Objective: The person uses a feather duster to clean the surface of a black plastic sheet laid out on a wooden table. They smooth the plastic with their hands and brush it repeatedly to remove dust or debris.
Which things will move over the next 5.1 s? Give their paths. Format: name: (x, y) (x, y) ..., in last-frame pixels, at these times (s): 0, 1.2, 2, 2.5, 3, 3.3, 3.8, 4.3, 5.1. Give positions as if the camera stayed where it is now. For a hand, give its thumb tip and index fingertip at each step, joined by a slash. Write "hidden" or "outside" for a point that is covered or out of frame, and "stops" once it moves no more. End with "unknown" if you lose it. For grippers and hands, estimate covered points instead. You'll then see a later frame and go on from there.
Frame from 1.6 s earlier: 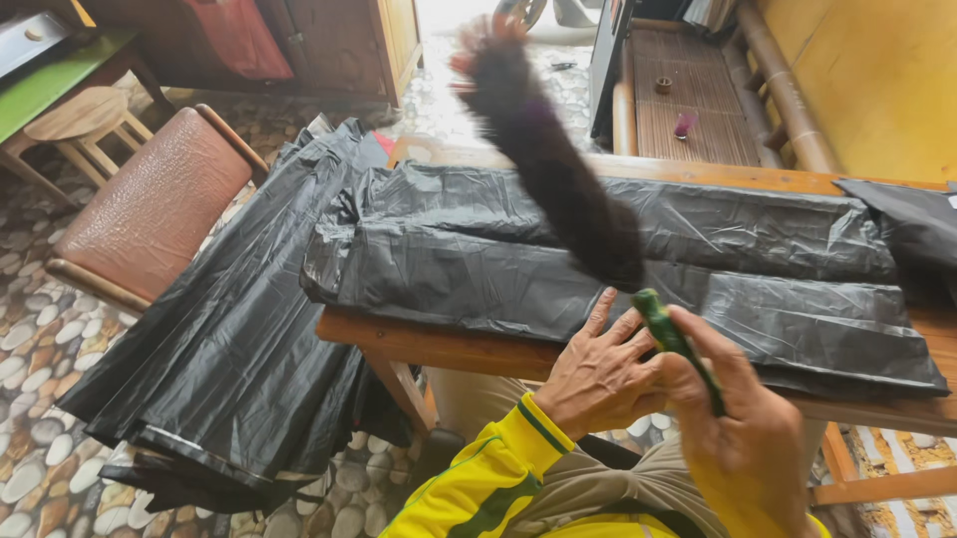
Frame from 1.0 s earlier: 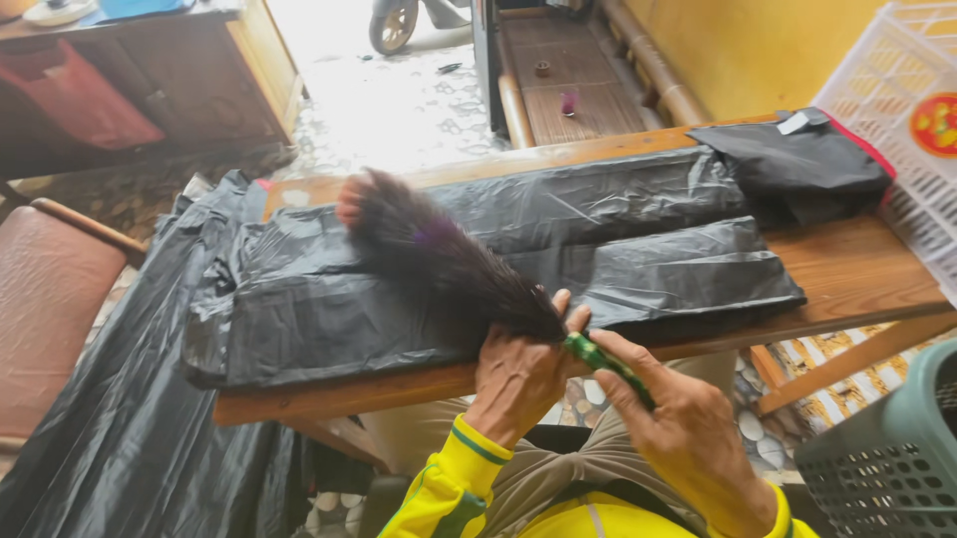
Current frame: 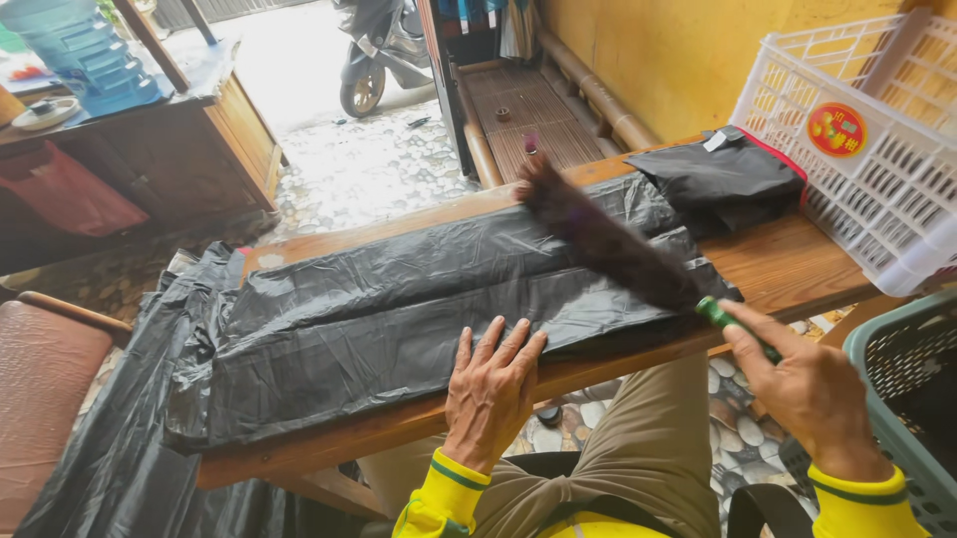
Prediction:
feather duster with green handle: (636, 265) (723, 211) stops
folded black plastic sheet: (449, 306) (422, 313) (423, 306) (431, 303) (421, 324) (417, 303) (423, 283) (445, 269) (445, 269)
left hand: (533, 361)/(544, 334) (520, 351)/(532, 348) (536, 320)/(516, 279) (527, 337)/(503, 290) (500, 278)/(476, 245) (495, 271)/(471, 234) (496, 289)/(471, 242) (517, 274)/(493, 227) (521, 287)/(480, 221)
right hand: (729, 339)/(729, 302) (616, 319)/(601, 308) (603, 338)/(591, 318) (539, 302)/(535, 262) (516, 304)/(514, 266) (517, 294)/(515, 254) (431, 258)/(440, 220) (565, 208)/(588, 184) (453, 239)/(467, 212)

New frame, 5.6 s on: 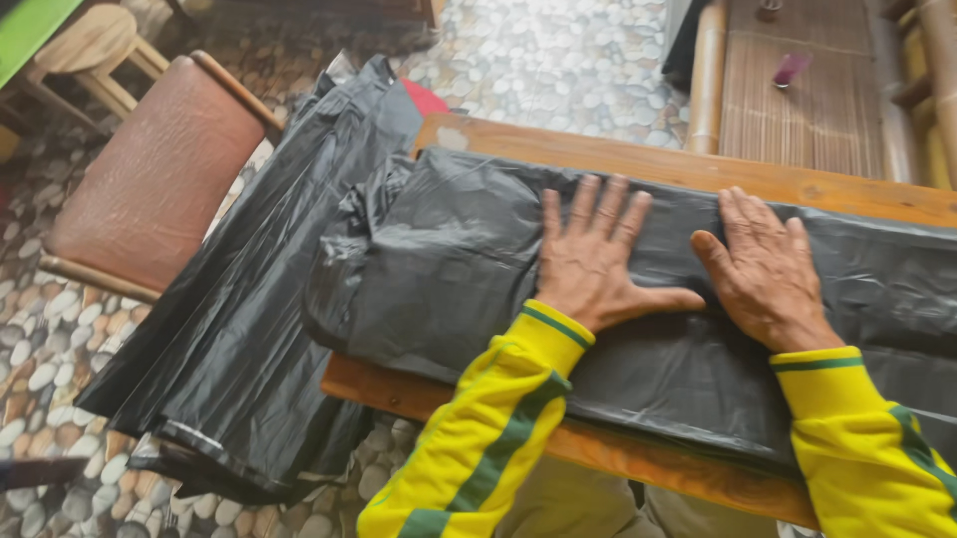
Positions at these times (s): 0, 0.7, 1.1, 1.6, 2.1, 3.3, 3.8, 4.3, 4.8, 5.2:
left hand: (694, 304)/(644, 191) (466, 161)/(417, 148) (409, 167)/(399, 137) (767, 254)/(721, 191) (518, 186)/(467, 144) (500, 181)/(480, 146) (500, 173)/(467, 132) (744, 468)/(741, 336) (748, 450)/(780, 432) (749, 522)/(760, 470)
right hand: (698, 240)/(724, 196) (688, 246)/(717, 199) (687, 245)/(716, 198) (713, 263)/(722, 201) (702, 247)/(729, 199) (640, 214)/(697, 176) (688, 211)/(750, 165) (769, 240)/(819, 195) outside outside

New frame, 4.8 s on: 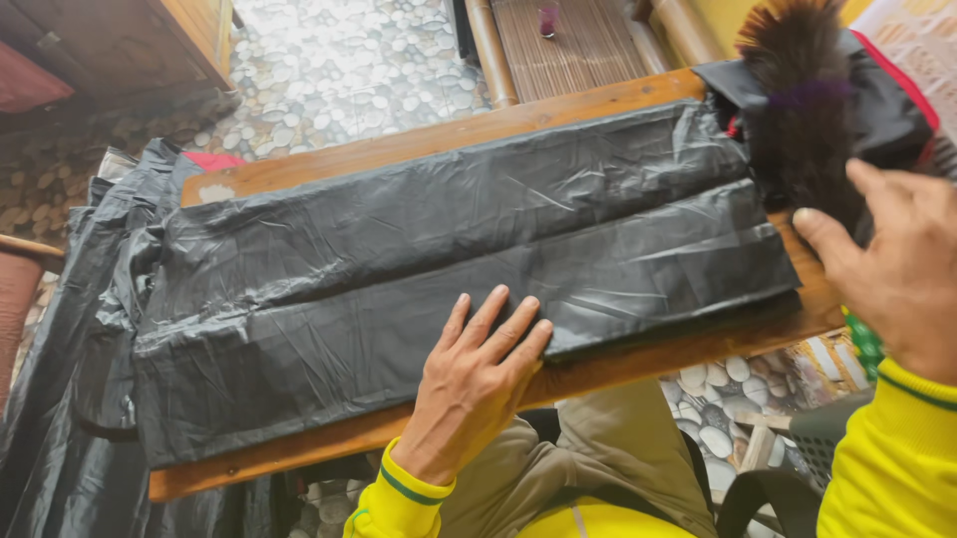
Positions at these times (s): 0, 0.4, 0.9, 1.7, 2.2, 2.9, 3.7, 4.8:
feather duster with green handle: (819, 157) (833, 177) (762, 222) (621, 292) (766, 246) (564, 357) (735, 247) (602, 321)
folded black plastic sheet: (464, 276) (464, 276) (466, 287) (459, 285) (464, 292) (444, 293) (464, 298) (420, 299)
left hand: (534, 354)/(548, 328) (560, 412)/(546, 366) (549, 371)/(551, 373) (550, 374)/(552, 377) (545, 379)/(549, 383) (525, 368)/(535, 385) (547, 367)/(545, 374) (542, 363)/(541, 357)
right hand: (809, 215)/(855, 163) (820, 317)/(866, 263) (796, 408)/(808, 344) (730, 424)/(713, 353) (835, 372)/(835, 308) (688, 464)/(653, 396) (790, 364)/(780, 314) (730, 434)/(728, 359)

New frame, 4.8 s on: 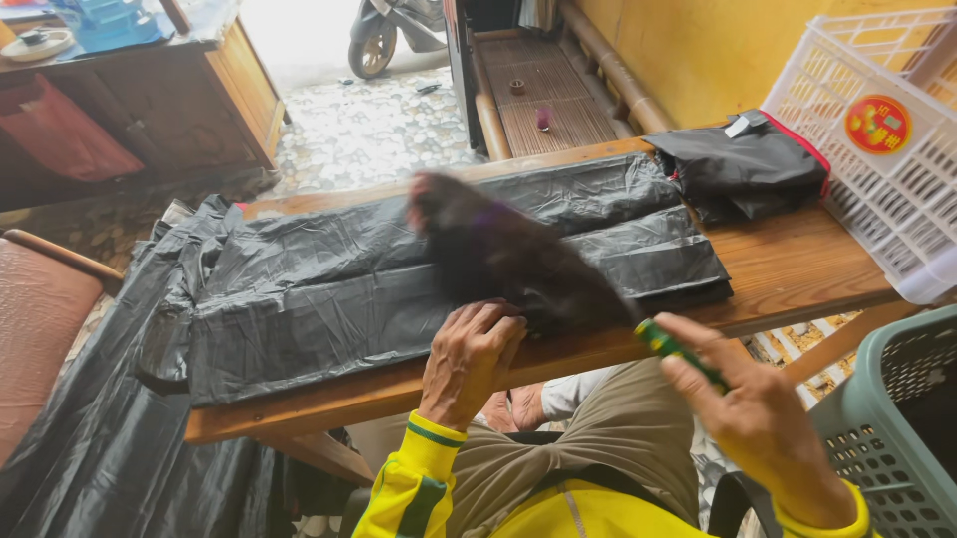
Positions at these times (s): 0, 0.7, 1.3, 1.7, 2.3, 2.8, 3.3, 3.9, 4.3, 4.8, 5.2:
feather duster with green handle: (561, 279) (534, 267) (483, 306) (477, 243) (231, 334) (269, 377) (361, 267) (418, 270) (456, 282) (546, 248) (547, 261)
folded black plastic sheet: (426, 276) (434, 276) (411, 276) (426, 279) (426, 279) (426, 279) (426, 279) (469, 265) (459, 263) (465, 268) (456, 268)
left hand: (520, 328)/(519, 323) (520, 329)/(517, 320) (471, 339)/(470, 347) (475, 342)/(446, 297) (466, 348)/(454, 303) (481, 342)/(464, 294) (444, 346)/(457, 331) (236, 379)/(222, 367) (424, 367)/(420, 339) (456, 339)/(467, 340) (460, 335)/(467, 339)
right hand: (668, 375)/(662, 316) (638, 374)/(638, 316) (566, 439)/(550, 373) (570, 359)/(558, 305) (339, 390)/(314, 344) (388, 482)/(362, 428) (485, 393)/(476, 337) (535, 375)/(525, 327) (541, 385)/(530, 339) (650, 361)/(642, 312) (650, 371)/(641, 323)

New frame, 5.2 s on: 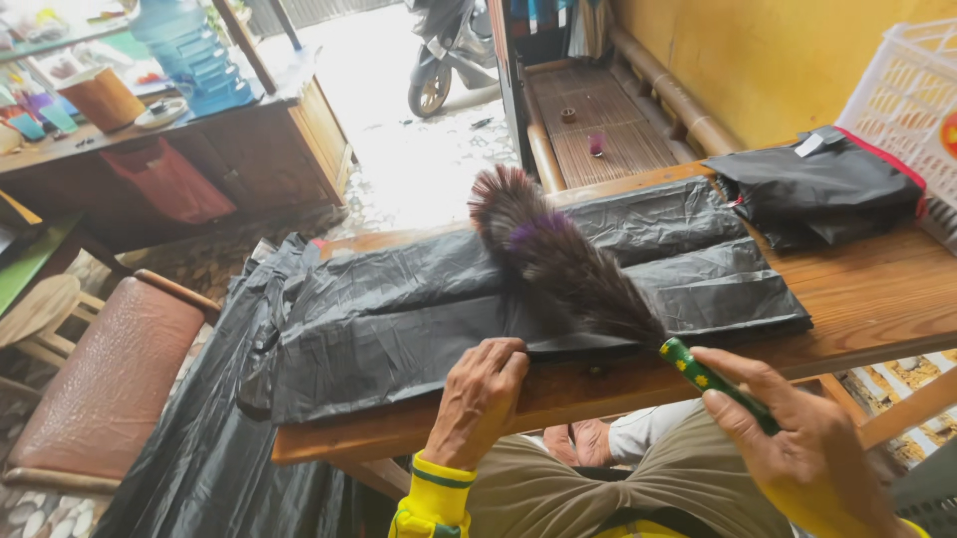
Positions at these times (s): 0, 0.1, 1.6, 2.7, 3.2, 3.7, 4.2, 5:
feather duster with green handle: (598, 291) (590, 295) (649, 299) (538, 340) (368, 344) (351, 458) (608, 287) (740, 259)
folded black plastic sheet: (508, 299) (505, 297) (509, 307) (470, 311) (508, 300) (499, 311) (510, 299) (508, 306)
left hand: (513, 364)/(520, 368) (508, 366)/(521, 370) (529, 376)/(542, 367) (519, 372)/(531, 375) (520, 371)/(520, 350) (518, 375)/(526, 381) (527, 370)/(540, 363) (538, 380)/(546, 373)
right hand: (712, 406)/(700, 354) (702, 413)/(685, 362) (705, 422)/(700, 359) (641, 458)/(627, 402) (446, 384)/(445, 368) (469, 536)/(432, 487) (705, 376)/(703, 330) (818, 360)/(817, 321)

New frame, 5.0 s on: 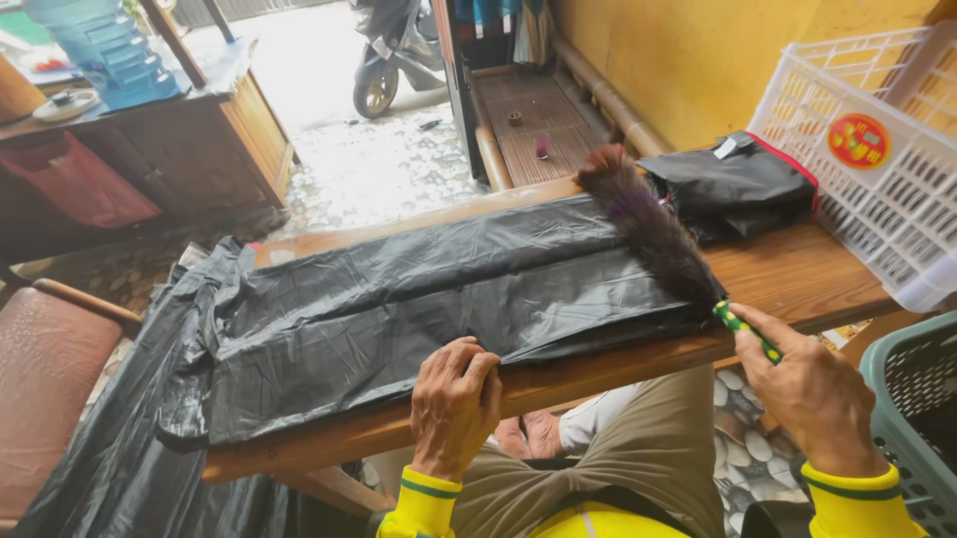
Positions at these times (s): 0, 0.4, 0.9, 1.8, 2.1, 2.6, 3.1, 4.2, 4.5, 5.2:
feather duster with green handle: (670, 251) (559, 298) (630, 263) (509, 325) (456, 338) (297, 335) (340, 434) (689, 240) (617, 265) (603, 268)
left hand: (488, 374)/(495, 367) (490, 372)/(495, 368) (489, 378)/(494, 374) (494, 382)/(489, 373) (503, 387)/(492, 380) (483, 382)/(487, 373) (487, 358)/(495, 356) (487, 371)/(492, 360) (484, 370)/(493, 361) (484, 374)/(497, 347)
right hand: (738, 340)/(736, 305) (625, 409)/(608, 362) (717, 334)/(705, 301) (641, 396)/(621, 361) (578, 402)/(560, 363) (391, 366)/(377, 339) (485, 468)/(438, 440) (751, 324)/(760, 290) (686, 345)/(684, 309) (695, 355)/(687, 316)

